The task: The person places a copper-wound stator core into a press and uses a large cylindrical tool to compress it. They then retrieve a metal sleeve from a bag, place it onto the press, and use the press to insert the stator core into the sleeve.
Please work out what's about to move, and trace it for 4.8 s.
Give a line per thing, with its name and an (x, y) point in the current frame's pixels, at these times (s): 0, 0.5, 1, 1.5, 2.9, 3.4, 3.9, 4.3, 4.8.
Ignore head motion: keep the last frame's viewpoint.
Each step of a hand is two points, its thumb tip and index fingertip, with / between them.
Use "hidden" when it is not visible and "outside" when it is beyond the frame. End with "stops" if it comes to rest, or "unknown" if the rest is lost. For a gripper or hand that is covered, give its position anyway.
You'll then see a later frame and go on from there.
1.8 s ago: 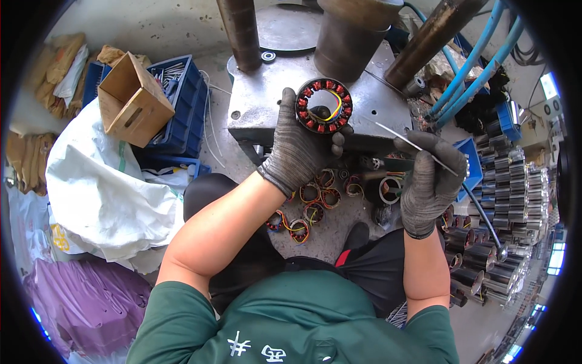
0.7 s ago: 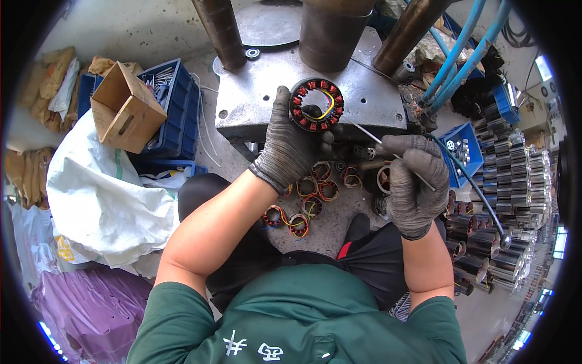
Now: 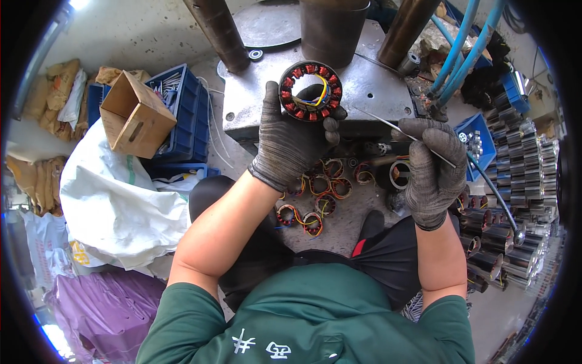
copper-wound stator core: (310, 91) (304, 90) (299, 90) (308, 92) outside outside outside outside outside
thin metal rod: (407, 136) (373, 105) (352, 89) (351, 97) stops
left hand: (261, 81)/(329, 85) (258, 81)/(323, 84) (254, 83)/(322, 84) (255, 85)/(326, 87) outside outside outside outside outside
right hand: (418, 148)/(429, 134) (384, 120)/(381, 111) (360, 121)/(354, 110) (357, 125)/(353, 106) (336, 162)/(333, 143) (327, 170)/(324, 153) (327, 176)/(319, 156) (325, 176)/(320, 160) (334, 178)/(329, 163)

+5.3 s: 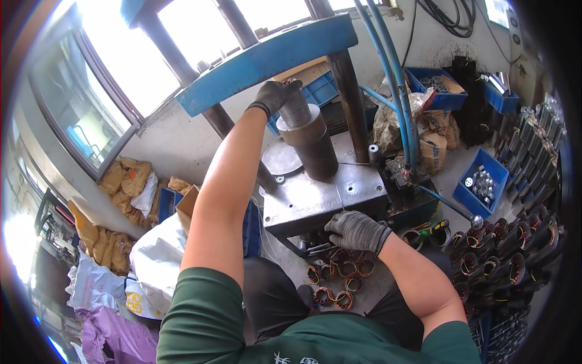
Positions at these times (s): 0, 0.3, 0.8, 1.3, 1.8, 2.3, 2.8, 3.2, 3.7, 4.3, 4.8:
purple plastic bag: (116, 337) (116, 337) (116, 337) (116, 337) (92, 350) (124, 352) (120, 350) (121, 351) (125, 346) (133, 347) (135, 352)
left hand: (305, 85)/(292, 94) (270, 93)/(271, 93) (261, 298)/(260, 294) (286, 363)/(282, 362) (111, 351)/(106, 349) (143, 345)/(144, 344) outside/(158, 357) (130, 346)/(131, 345) (105, 322)/(105, 320) (124, 335)/(127, 336) (122, 347)/(123, 348)
right hand: (334, 237)/(333, 229) (337, 234)/(335, 224) (343, 239)/(336, 229) (350, 262)/(346, 243) (362, 251)/(357, 245) (370, 252)/(369, 245) (372, 251)/(371, 243) (371, 247)/(371, 241) (370, 246)/(371, 241) (371, 249)/(372, 242) (363, 253)/(363, 246)

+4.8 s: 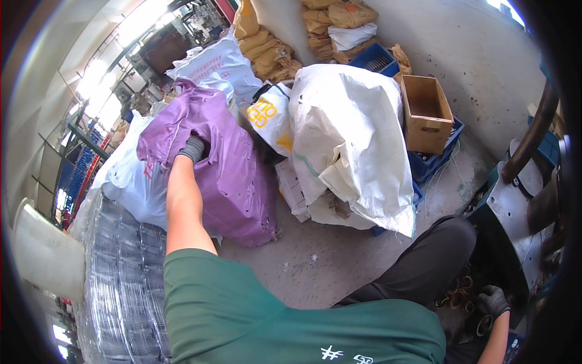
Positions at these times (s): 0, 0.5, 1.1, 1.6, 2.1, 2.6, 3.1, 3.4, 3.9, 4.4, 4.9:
shiny metal sleeve: hidden hidden hidden hidden hidden (206, 166) (328, 239) (364, 257) stops
shiny metal sleeve: hidden (171, 136) (180, 136) (191, 141) (180, 127) (218, 131) (365, 254) (376, 241) stops
stained wrapping paper: hidden hidden hidden hidden hidden (230, 135) (364, 265) (379, 247) (391, 251) (373, 254) (371, 202)
purple plastic bag: (214, 164) (215, 169) (218, 171) (220, 170) (212, 172) (227, 168) stops
large white woven sack: (350, 146) (350, 146) (350, 146) (350, 146) (350, 146) (350, 146) (350, 146) (350, 146) (350, 146) (350, 146) (363, 144)
left hand: (200, 146)/(199, 146) (172, 155)/(171, 147) (173, 166)/(180, 152) (186, 145)/(186, 137) (181, 131)/(176, 125) (199, 150)/(205, 139) (355, 258)/(358, 254) (368, 246)/(369, 243) (379, 219)/(380, 212) (373, 248)/(370, 233) (372, 188)/(368, 174)
right hand: (480, 297)/(482, 292) (481, 293)/(482, 284) (479, 302)/(481, 291) (477, 305)/(479, 294) (475, 303)/(477, 294) (477, 309)/(480, 299) (473, 310)/(476, 301) (483, 307)/(485, 298) (407, 257)/(411, 207) (384, 257)/(383, 252) (403, 207)/(423, 200)

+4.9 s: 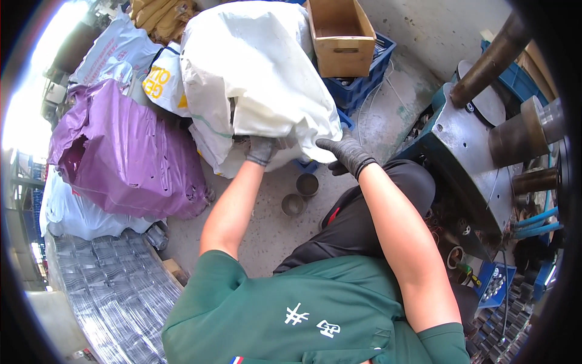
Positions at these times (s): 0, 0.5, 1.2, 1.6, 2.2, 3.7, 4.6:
stained wrapping paper: (284, 143) (278, 127) hidden hidden hidden hidden hidden
press lever with ball knob: (505, 293) (505, 293) (505, 293) (505, 293) (505, 293) hidden (531, 275)
large white woven sack: (255, 82) (259, 69) (259, 74) (273, 81) (515, 142) stops
left hand: (280, 127)/(274, 112) (288, 78)/(282, 61) (287, 87)/(288, 80) (276, 144)/(280, 132) (294, 213)/(290, 199) unknown
right hand: (319, 144)/(346, 129) (327, 143)/(343, 114) (322, 163)/(309, 157) (329, 144)/(333, 135) (439, 192)/(435, 180) unknown

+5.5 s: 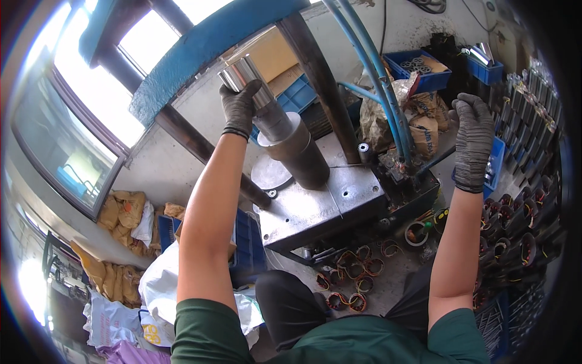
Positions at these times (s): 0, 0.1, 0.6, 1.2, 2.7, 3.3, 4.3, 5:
shiny metal sleeve: (246, 83) (245, 83) (254, 86) (255, 83) (264, 77) (266, 80) (263, 88) (269, 95)
press lever with ball knob: (438, 159) (440, 159) (440, 176) (439, 209) (438, 211) (426, 166) (438, 211) (439, 210)
left hand: (260, 82)/(239, 80) (260, 83)/(237, 82) (281, 103)/(249, 98) (283, 107)/(262, 101) (292, 105)/(261, 97) (290, 104)/(264, 101) (283, 102)/(261, 98) (278, 99)/(263, 98)
right hand: (460, 101)/(458, 96) (457, 104)/(454, 100) (455, 144)/(455, 109) (444, 261)/(460, 250) (454, 255)/(464, 253) (437, 108)/(434, 84) (451, 258)/(461, 255) (456, 253)/(463, 251)

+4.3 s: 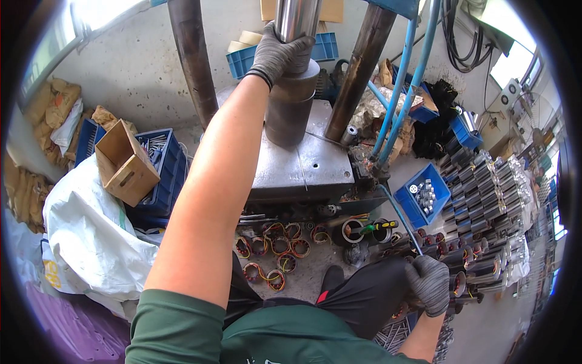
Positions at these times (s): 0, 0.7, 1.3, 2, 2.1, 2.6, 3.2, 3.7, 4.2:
shiny metal sleeve: (297, 18) (297, 28) (299, 32) (298, 32) (300, 34) (299, 34) (299, 35) (298, 35) (294, 38)
press lever with ball knob: (403, 221) (403, 221) (406, 220) (407, 218) (407, 218) (408, 216) (409, 219) (411, 215) (423, 181)
right hand: (409, 268)/(416, 267) (414, 264)/(418, 265) (415, 265)/(417, 257) (421, 265)/(417, 256) (425, 258)/(422, 249) (426, 259)/(422, 250) (423, 266)/(416, 257) (430, 251)/(426, 242) (464, 145)/(463, 137)

